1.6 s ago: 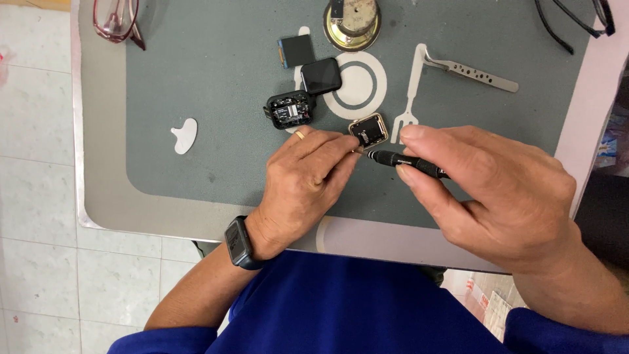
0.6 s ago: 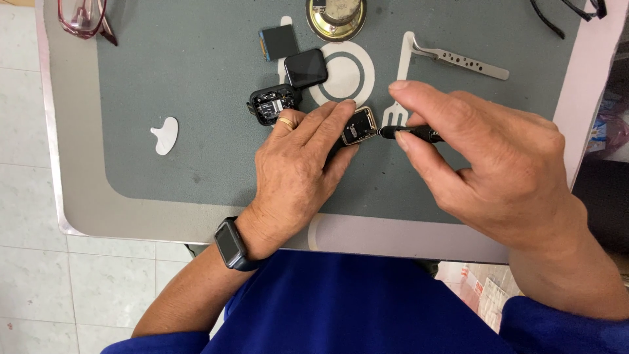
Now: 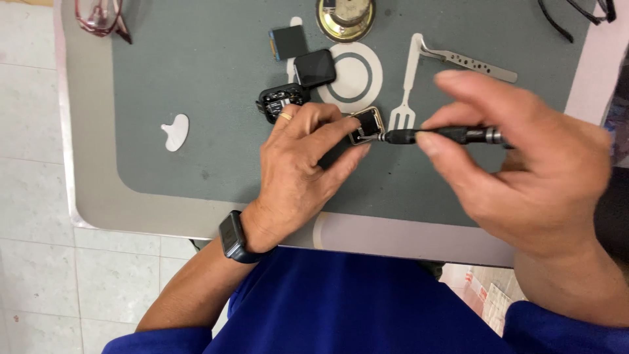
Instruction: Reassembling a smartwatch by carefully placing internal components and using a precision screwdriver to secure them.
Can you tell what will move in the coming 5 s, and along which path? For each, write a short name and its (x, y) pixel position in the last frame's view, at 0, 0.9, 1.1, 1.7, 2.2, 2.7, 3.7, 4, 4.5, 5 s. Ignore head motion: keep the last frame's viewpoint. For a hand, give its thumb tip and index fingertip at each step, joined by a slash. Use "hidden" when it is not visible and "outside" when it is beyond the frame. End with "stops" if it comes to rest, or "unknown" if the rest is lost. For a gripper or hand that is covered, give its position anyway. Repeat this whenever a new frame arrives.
black precision screwdriver: (438, 136) (430, 147) (409, 161) (420, 142) (419, 131) (417, 131) (392, 135) (389, 136) (408, 135) hidden
left hand: (365, 142)/(358, 123) (358, 134)/(356, 136) (354, 135)/(354, 140) (360, 150)/(354, 108) (361, 140)/(359, 103) stops
right hand: (423, 121)/(446, 78) (414, 132)/(436, 98) (406, 144)/(403, 128) (419, 123)/(415, 104) (419, 117)/(414, 93) (416, 116)/(409, 95) (406, 123)/(379, 104) (396, 126)/(373, 103) (385, 123)/(390, 104) (402, 126)/(379, 117)

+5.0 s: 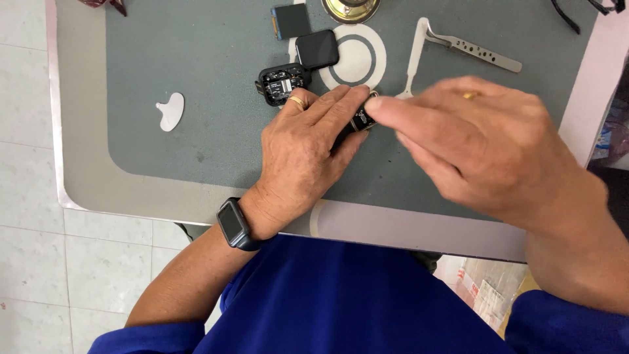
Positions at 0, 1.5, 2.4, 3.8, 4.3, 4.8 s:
black precision screwdriver: hidden hidden hidden (439, 122) (431, 123) (423, 124)
right hand: (407, 107)/(385, 95) (404, 99)/(356, 97) (424, 90)/(385, 87) (406, 98)/(395, 81) (408, 102)/(386, 92) (403, 100)/(394, 88)

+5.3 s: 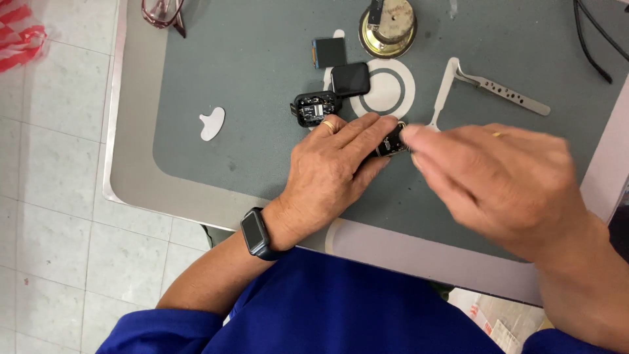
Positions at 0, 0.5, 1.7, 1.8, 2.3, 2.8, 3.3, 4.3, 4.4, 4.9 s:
right hand: (420, 143)/(415, 134) (429, 143)/(413, 137) (433, 142)/(418, 135) (433, 147)/(414, 142) (434, 141)/(417, 135) (420, 144)/(419, 131) (427, 144)/(410, 140) (428, 151)/(401, 150) (421, 145)/(412, 138) (429, 147)/(405, 145)

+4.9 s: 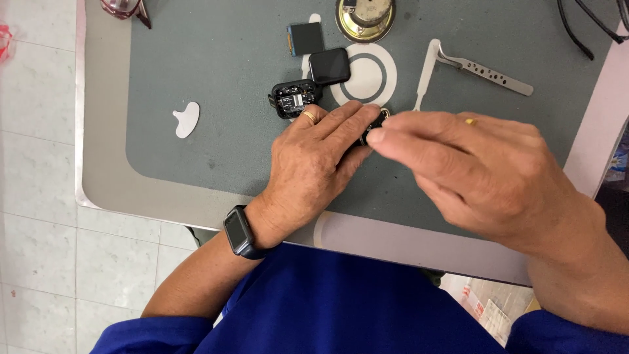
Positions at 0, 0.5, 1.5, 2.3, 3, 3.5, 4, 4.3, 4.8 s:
right hand: (411, 132)/(385, 131) (405, 131)/(394, 130) (415, 120)/(395, 124) (413, 126)/(395, 125) (404, 128)/(396, 123) (420, 128)/(387, 131) (394, 128)/(391, 117) (403, 120)/(388, 118) (401, 128)/(398, 115)

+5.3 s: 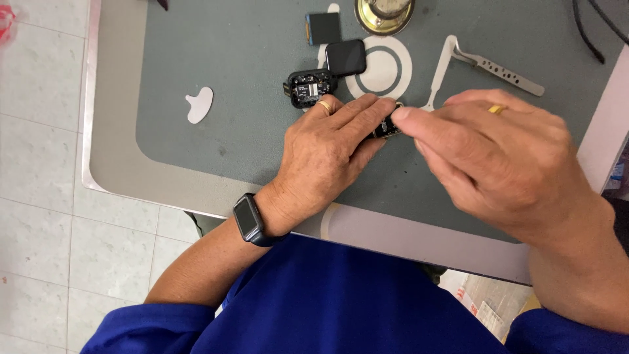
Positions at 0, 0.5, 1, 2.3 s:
black precision screwdriver: (453, 214) (481, 284) (507, 346) (486, 208)
open black smartwatch housing with circuitry: (311, 88) (311, 88) (311, 88) (269, 105)
left hand: (384, 131)/(390, 101) (384, 133)/(393, 98) (263, 110)/(234, 60) (265, 119)/(274, 80)

